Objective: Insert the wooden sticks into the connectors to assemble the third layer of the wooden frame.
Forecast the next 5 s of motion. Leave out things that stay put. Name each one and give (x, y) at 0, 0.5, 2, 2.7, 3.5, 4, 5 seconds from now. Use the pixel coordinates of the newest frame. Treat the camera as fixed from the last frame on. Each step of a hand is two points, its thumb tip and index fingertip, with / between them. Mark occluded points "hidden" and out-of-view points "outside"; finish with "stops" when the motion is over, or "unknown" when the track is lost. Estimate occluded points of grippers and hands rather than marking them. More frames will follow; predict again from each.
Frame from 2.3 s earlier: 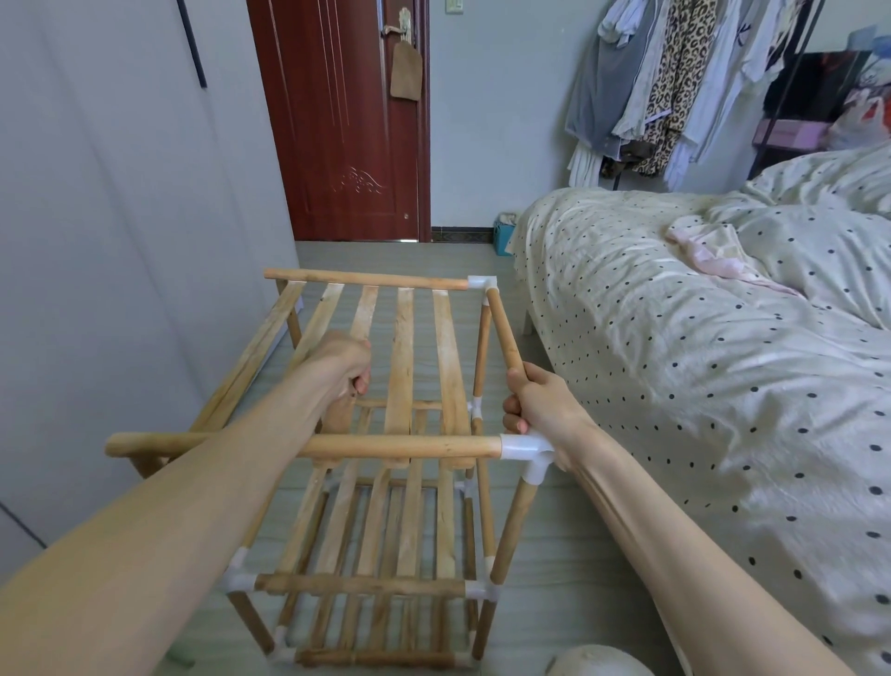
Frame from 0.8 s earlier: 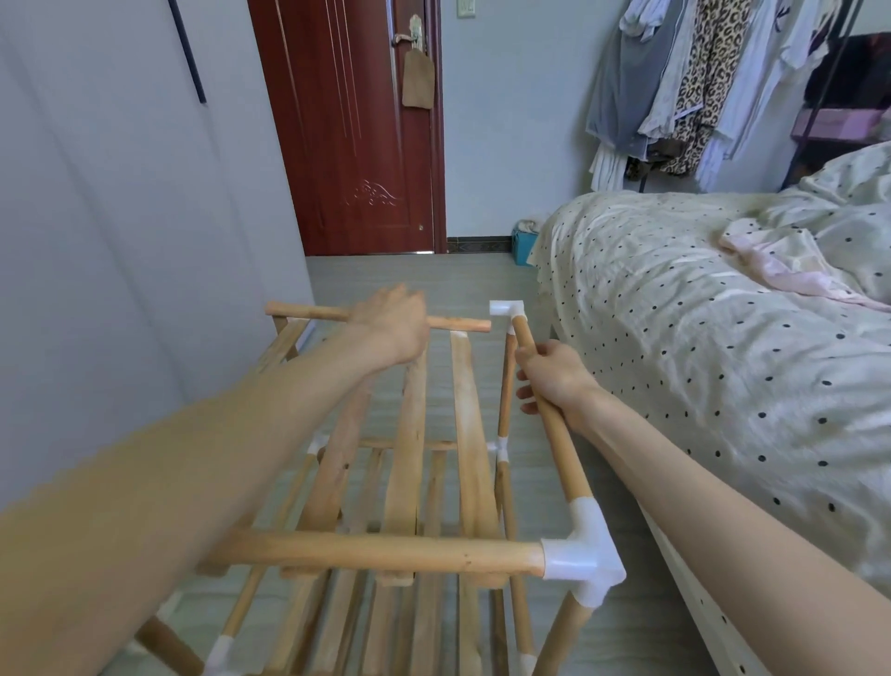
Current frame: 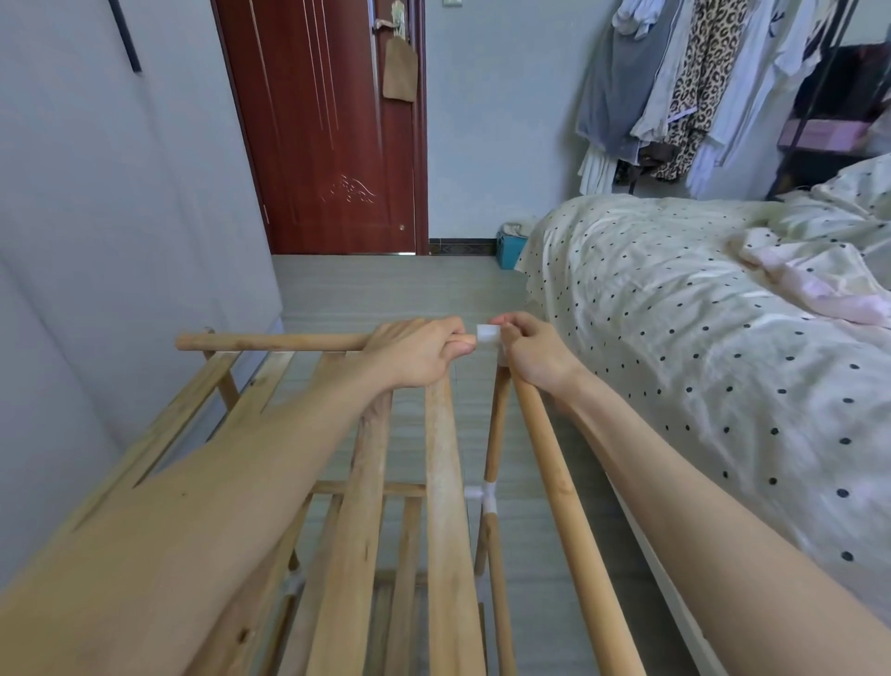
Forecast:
wooden rack frame: (390, 592) (395, 593) (393, 593) (385, 588) (363, 629) (357, 655) (352, 663)
slatted wooden shelf panel: (313, 481) (317, 471) (330, 457) (303, 472) outside outside outside
left hand: (470, 338)/(455, 345) (473, 327)/(476, 336) (453, 330)/(428, 353) (440, 371)/(451, 348) outside outside outside
right hand: (508, 321)/(488, 321) (511, 327)/(490, 334) (505, 284)/(464, 316) (506, 335)/(503, 344) (576, 560)/(534, 519) (560, 570)/(521, 520) (554, 585)/(518, 527)

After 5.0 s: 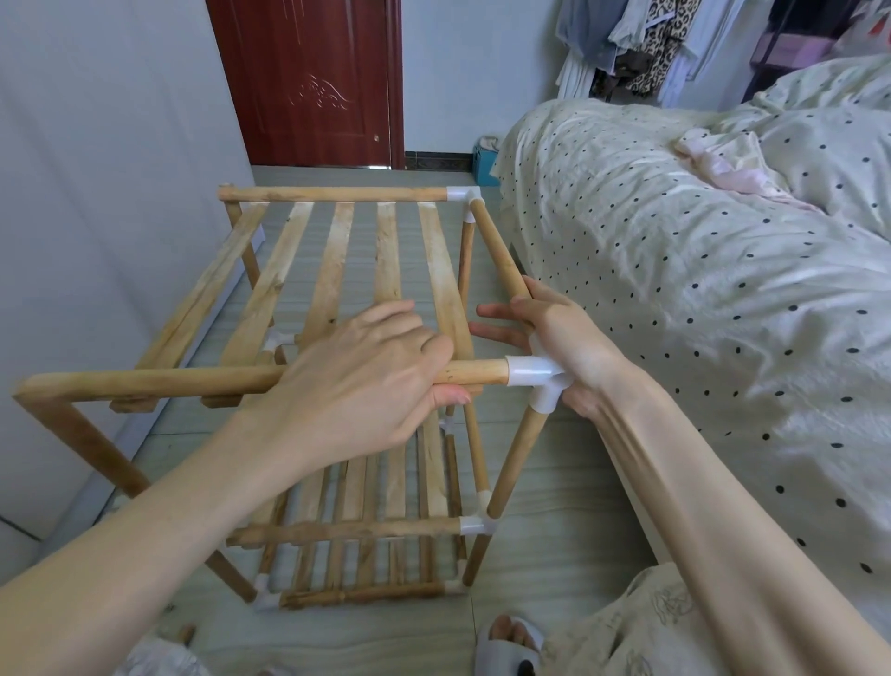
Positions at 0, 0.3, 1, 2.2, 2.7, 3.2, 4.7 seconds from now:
wooden rack frame: (362, 460) (362, 462) (388, 426) (402, 377) stops
slatted wooden shelf panel: (331, 276) (335, 273) (361, 252) (394, 217) stops
white three-way plastic connector: (117, 522) (117, 522) (117, 522) (117, 522) (117, 522) (117, 522) (78, 321)
left hand: (469, 383)/(421, 373) (471, 379)/(429, 374) (528, 331)/(478, 311) (400, 314)/(440, 244) (197, 400)/(226, 380) (126, 560)/(126, 534) (41, 303)/(14, 319)
right hand: (506, 303)/(486, 281) (508, 303)/(488, 285) (582, 284)/(557, 303) (569, 269)/(561, 261) (272, 431)/(286, 415) (181, 507)/(198, 495) (100, 353)/(94, 338)

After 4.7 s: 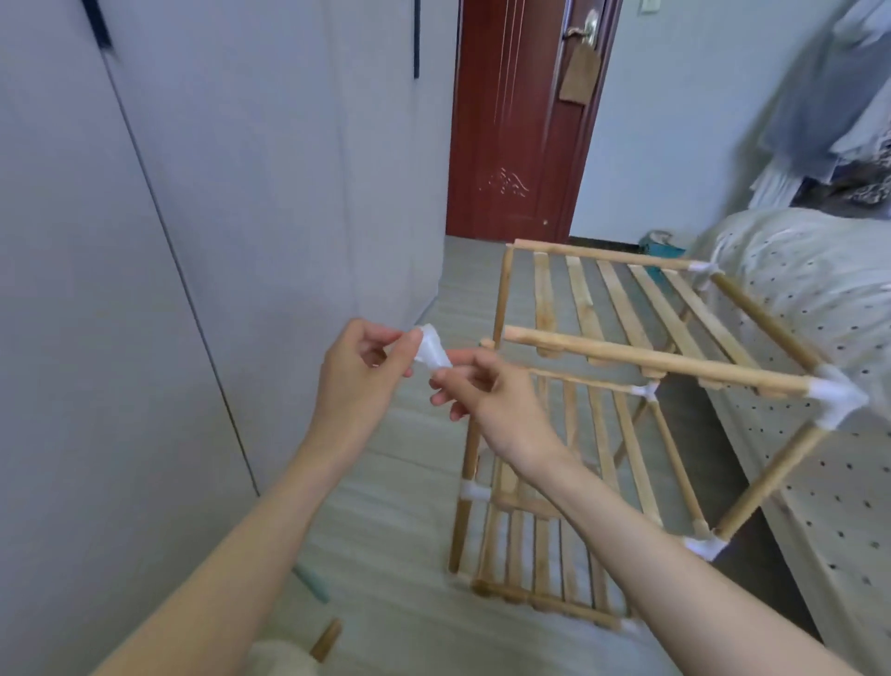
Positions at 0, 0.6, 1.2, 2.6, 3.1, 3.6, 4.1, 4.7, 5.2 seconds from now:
white three-way plastic connector: (430, 348) (489, 309) (495, 319) (505, 336) (517, 338) (592, 365) (722, 398) (775, 394) (798, 411)
left hand: (414, 332)/(401, 340) (485, 314)/(495, 286) (485, 325)/(505, 297) (497, 301)/(500, 298) (514, 318)/(515, 316) (571, 343)/(591, 339) (695, 406)/(704, 363) (678, 356)/(679, 325) (770, 395)/(721, 340)
right hand: (434, 374)/(433, 362) (525, 332)/(521, 315) (544, 353)/(543, 327) (546, 349)/(540, 335) (548, 355)/(541, 343) (628, 371)/(632, 331) (753, 387)/(768, 385) (823, 372)/(781, 398) (881, 362)/(797, 347)

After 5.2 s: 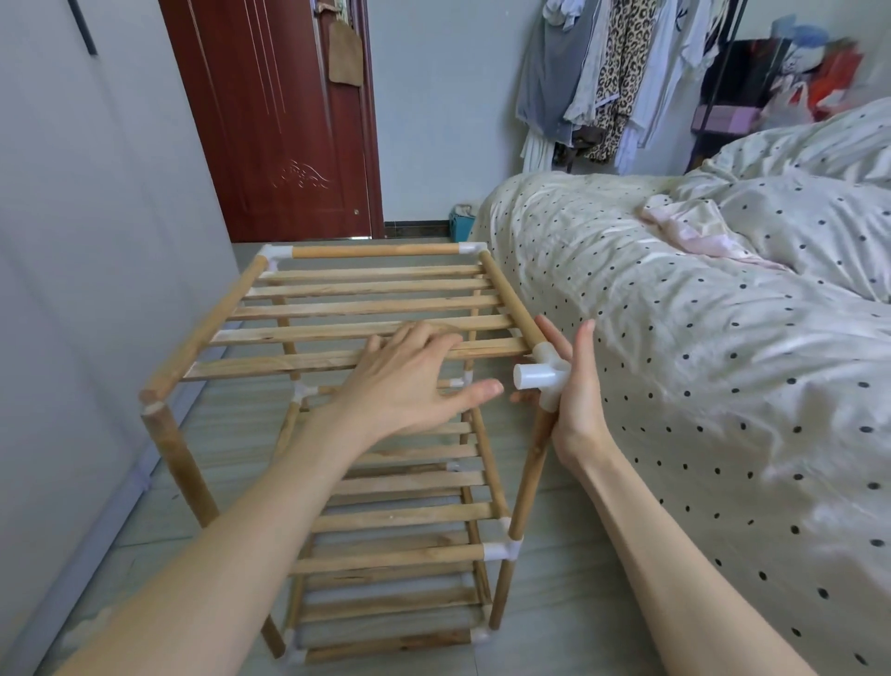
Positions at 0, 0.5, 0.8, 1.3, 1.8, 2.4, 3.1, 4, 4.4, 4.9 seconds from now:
slatted wooden shelf panel: (362, 307) (356, 308) (356, 306) (357, 306) (370, 303) (384, 297) (390, 289) stops
white three-way plastic connector: (546, 375) (542, 374) (540, 372) (539, 369) (546, 360) (562, 327) (548, 340) stops
left hand: (497, 384)/(465, 326) (555, 386)/(515, 323) (558, 384)/(516, 327) (558, 376)/(517, 324) (392, 375)/(392, 327) (252, 399)/(276, 378) (246, 405)/(252, 359) (228, 401)/(226, 327) (225, 418)/(208, 418) (230, 417)/(204, 420)
right hand: (581, 321)/(528, 316) (586, 314)/(527, 315) (579, 325)/(527, 320) (583, 325)/(530, 325) (545, 385)/(539, 384) (401, 445)/(421, 409) (221, 459)/(239, 454) (199, 467)/(220, 465) (205, 470)/(218, 469) (208, 468)/(229, 468)

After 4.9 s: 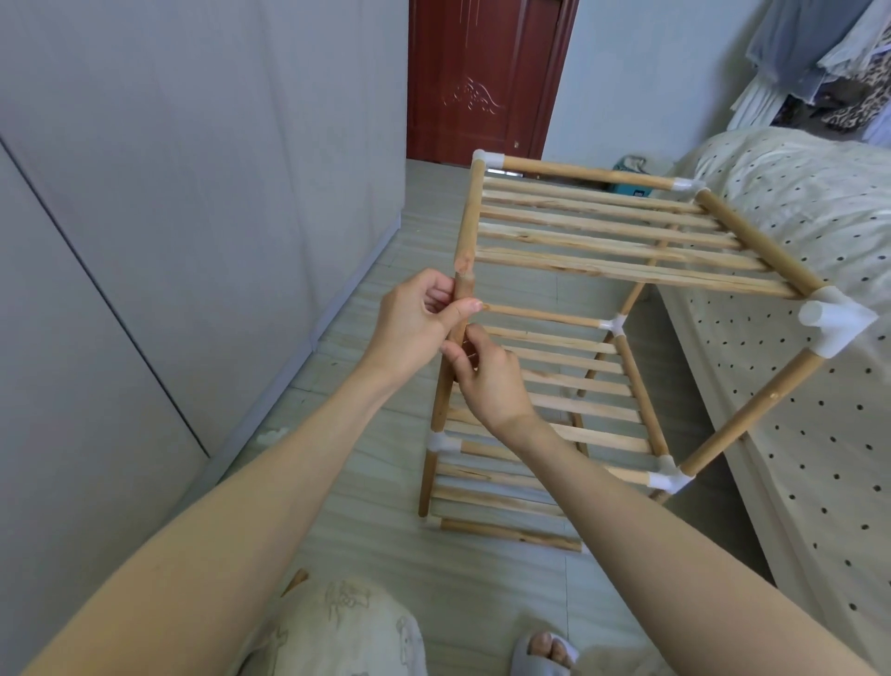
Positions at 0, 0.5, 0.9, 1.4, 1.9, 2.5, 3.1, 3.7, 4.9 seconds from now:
white three-way plastic connector: (270, 438) (270, 438) (270, 438) (290, 470) (317, 400) (480, 258) (516, 258) (492, 266) (497, 247)
left hand: (479, 302)/(465, 297) (314, 465)/(320, 454) (270, 482)/(264, 456) (276, 473)/(287, 467) (303, 395)/(304, 386) (473, 271)/(484, 219) (461, 247)/(482, 262) (443, 233)/(480, 251) (442, 216)/(487, 247)
right hand: (443, 341)/(452, 347) (368, 491)/(371, 487) (338, 508)/(341, 483) (343, 521)/(347, 502) (331, 431)/(332, 432) (499, 254)/(498, 232) (541, 251)/(537, 240) (512, 263)/(511, 249) (509, 258)/(518, 242)

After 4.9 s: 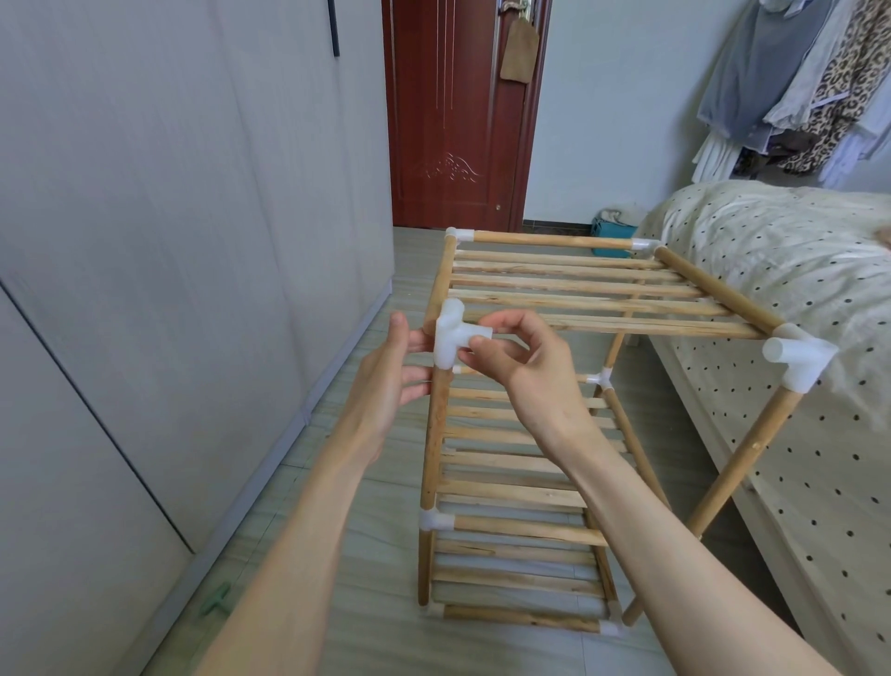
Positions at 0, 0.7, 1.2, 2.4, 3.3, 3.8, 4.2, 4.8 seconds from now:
white three-way plastic connector: (455, 333) (456, 348) (453, 356) hidden (450, 364) (450, 364) (459, 361) (471, 357)
round wooden stick: hidden hidden hidden outside (212, 469) (569, 402) (712, 377) (715, 376)
left hand: (401, 307)/(450, 329) (448, 324)/(461, 336) (444, 336)/(453, 341) outside (215, 434)/(182, 427) (429, 337)/(421, 340) (526, 332)/(511, 331) (492, 358)/(491, 341)
right hand: (469, 340)/(476, 326) (471, 349)/(452, 320) (470, 358)/(449, 332) outside/(346, 649) (250, 509)/(259, 483) (600, 409)/(590, 384) (668, 339)/(614, 348) (662, 345)/(648, 349)

